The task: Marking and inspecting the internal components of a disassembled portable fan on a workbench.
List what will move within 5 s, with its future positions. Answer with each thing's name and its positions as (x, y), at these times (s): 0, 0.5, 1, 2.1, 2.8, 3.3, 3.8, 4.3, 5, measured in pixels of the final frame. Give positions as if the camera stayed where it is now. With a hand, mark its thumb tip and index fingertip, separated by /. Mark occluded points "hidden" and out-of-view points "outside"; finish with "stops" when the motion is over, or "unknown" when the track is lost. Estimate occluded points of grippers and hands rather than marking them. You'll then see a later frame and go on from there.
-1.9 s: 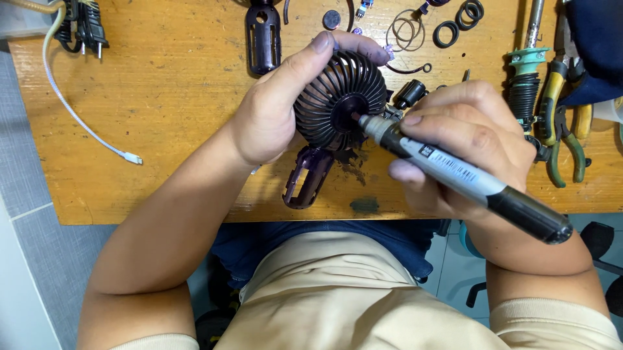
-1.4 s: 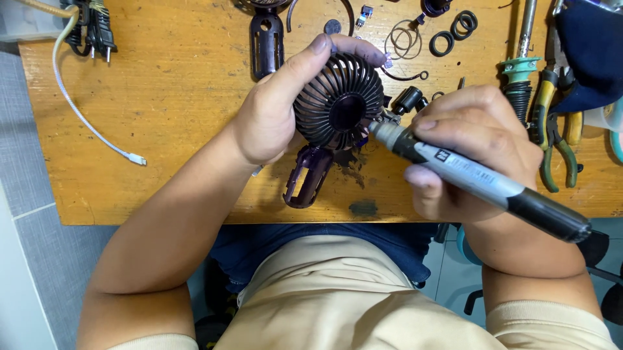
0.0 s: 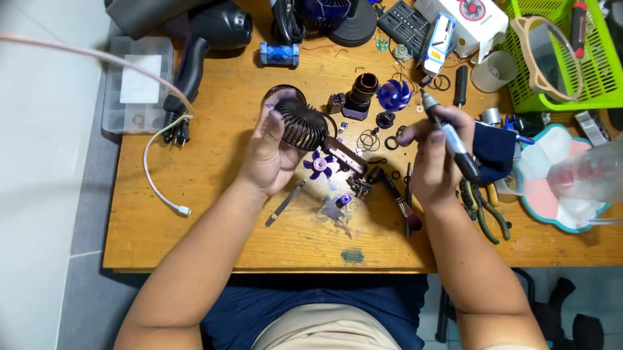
dark purple fan housing half: (310, 131) (300, 106) (337, 137) (337, 155) (341, 156) (344, 156) (346, 158) stops
black and grey marker: (451, 136) (454, 149) (396, 207) (460, 175) (449, 171) (437, 172) (429, 179) (418, 183) (418, 191)
left hand: (275, 113)/(290, 97) (253, 92)/(307, 107) (318, 158)/(312, 108) (347, 194)/(343, 140) (348, 186)/(338, 137) (349, 188)/(341, 131) (349, 190)/(344, 132) (351, 191)/(345, 135) (352, 195)/(347, 137)
right hand: (440, 134)/(437, 111) (436, 149)/(439, 123) (358, 214)/(378, 191) (423, 173)/(423, 158) (422, 172)/(418, 151) (395, 170)/(406, 150) (385, 179)/(396, 159) (379, 180)/(390, 161) (378, 184)/(390, 166)

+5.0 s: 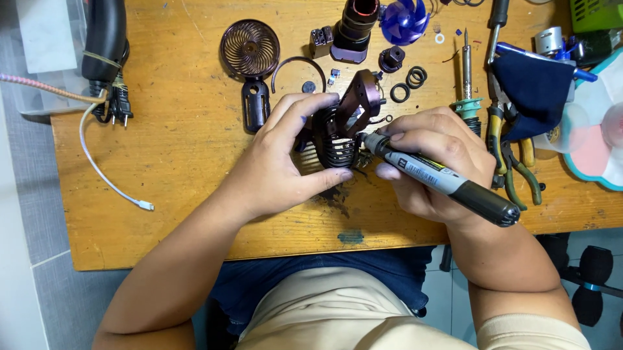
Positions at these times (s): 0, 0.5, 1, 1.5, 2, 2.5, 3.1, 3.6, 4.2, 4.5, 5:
dark purple fan housing half: (339, 128) (339, 125) (340, 123) (336, 119) (335, 119) (333, 116) (328, 118) (323, 117) (315, 119) (324, 125) (347, 122)
black and grey marker: (434, 177) (432, 187) (436, 189) (434, 193) (430, 198) (426, 200) (422, 208) (412, 212) (393, 165) (388, 168) (421, 156)
left hand: (346, 175)/(335, 98) (346, 172)/(334, 97) (350, 176)/(330, 99) (348, 173)/(328, 96) (345, 169)/(326, 95) (345, 162)/(326, 96) (334, 149)/(323, 93) (330, 140)/(321, 99) (298, 117)/(306, 126) (303, 129)/(330, 130) (357, 190)/(311, 90)
right hand: (379, 168)/(395, 142) (375, 178)/(393, 152) (376, 178)/(394, 153) (374, 179)/(392, 157) (373, 184)/(389, 160) (369, 187)/(386, 163) (364, 196)/(380, 171) (359, 204)/(372, 176) (353, 182)/(377, 169) (356, 184)/(382, 169) (380, 175)/(421, 152)

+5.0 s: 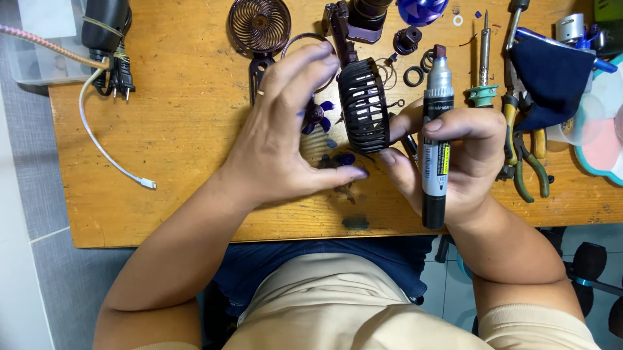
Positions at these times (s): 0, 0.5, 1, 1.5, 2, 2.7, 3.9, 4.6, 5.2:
dark purple fan housing half: (361, 99) (356, 108) (355, 110) (350, 105) stops
black and grey marker: (437, 138) (431, 141) (454, 134) (501, 182) (480, 192) (468, 194) (465, 209) stops
left hand: (365, 173)/(326, 63) (356, 153)/(343, 81) (359, 149)/(340, 82) (350, 142)/(347, 86) (347, 140)/(348, 87) (344, 142)/(348, 82) (351, 150)/(332, 68) (357, 154)/(327, 64) (355, 157)/(324, 65)
right hand: (392, 157)/(439, 133) (386, 157)/(430, 134) (411, 151)/(456, 122) (456, 186)/(461, 134) (430, 188)/(438, 146) (421, 186)/(427, 147) (415, 201)/(424, 159) (419, 204)/(429, 164) (414, 205)/(425, 165)

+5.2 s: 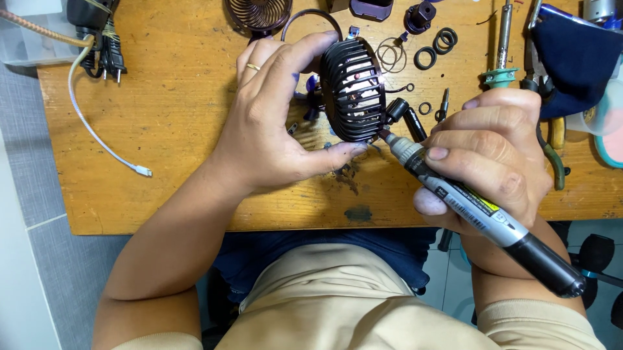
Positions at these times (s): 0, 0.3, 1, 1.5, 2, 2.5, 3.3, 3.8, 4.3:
dark purple fan housing half: (352, 90) (353, 90) (353, 90) (350, 86) (331, 77) (335, 99) (339, 102) (338, 100) (336, 97)
black and grey marker: (481, 211) (479, 211) (478, 207) (467, 209) (493, 206) (469, 178) (440, 173) (437, 173) (434, 180)
left hand: (360, 146)/(328, 43) (362, 147)/(325, 40) (362, 145)/(327, 45) (364, 146)/(324, 40) (345, 117)/(310, 41) (337, 91)/(336, 78) (346, 104)/(330, 82) (346, 104)/(328, 79) (341, 96)/(331, 80)
right hand: (423, 200)/(437, 156) (421, 199)/(435, 155) (424, 197)/(442, 153) (409, 197)/(421, 154) (432, 198)/(448, 153) (415, 171)/(433, 124) (393, 167)/(406, 122) (389, 168)/(400, 124) (384, 175)/(395, 132)

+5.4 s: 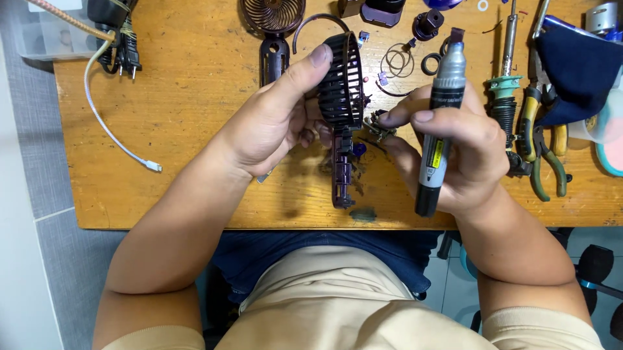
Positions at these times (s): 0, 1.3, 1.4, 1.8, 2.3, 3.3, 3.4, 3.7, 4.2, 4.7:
dark purple fan housing half: (342, 99) (307, 75) (309, 75) (343, 82) (351, 100) (348, 99) (347, 99) (348, 96) (351, 116) (329, 119)
black and grey marker: (441, 126) (507, 135) (506, 146) (479, 172) (463, 171) (438, 184) (436, 185) (430, 186) (513, 204) (369, 339)
left hand: (324, 53)/(355, 81) (264, 17)/(359, 64) (264, 20)/(356, 68) (310, 44)/(350, 40) (340, 68)/(358, 99) (337, 67)/(353, 99) (336, 66)/(353, 100) (335, 64)/(355, 99) (315, 98)/(357, 106) (272, 114)/(333, 90)
right hand: (395, 144)/(422, 122) (462, 159)/(502, 138) (468, 161)/(499, 133) (445, 182)/(451, 126) (412, 164)/(431, 119) (385, 176)/(399, 138) (384, 176)/(397, 138) (381, 172)/(395, 138) (458, 194)/(489, 156) outside/(414, 346)

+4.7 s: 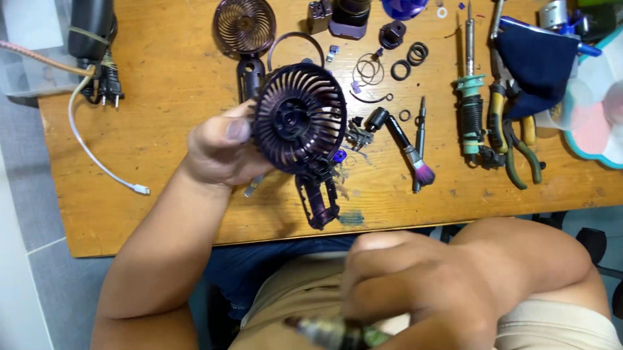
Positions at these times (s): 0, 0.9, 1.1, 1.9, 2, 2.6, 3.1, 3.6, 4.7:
dark purple fan housing half: (302, 131) (275, 118) (292, 128) (307, 134) (309, 134) (311, 130) (308, 128) (309, 138) (310, 145)
black and grey marker: (346, 334) (392, 231) (480, 134) (446, 186) (446, 186) (435, 198) (443, 190) (450, 186) (456, 180)
left hand: (246, 131)/(304, 104) (217, 125)/(290, 81) (233, 135)/(303, 87) (249, 147)/(314, 110) (249, 148)/(312, 113) (263, 153)/(322, 94) (258, 154)/(314, 97) (261, 153)/(327, 113) (256, 146)/(316, 124)
right hand: outside/(392, 338) (382, 265)/(362, 228) (421, 160)/(407, 113) (378, 192)/(388, 150) (378, 189)/(392, 149) (367, 193)/(386, 154) (376, 187)/(395, 149) (383, 186)/(396, 150) (394, 179)/(404, 143)

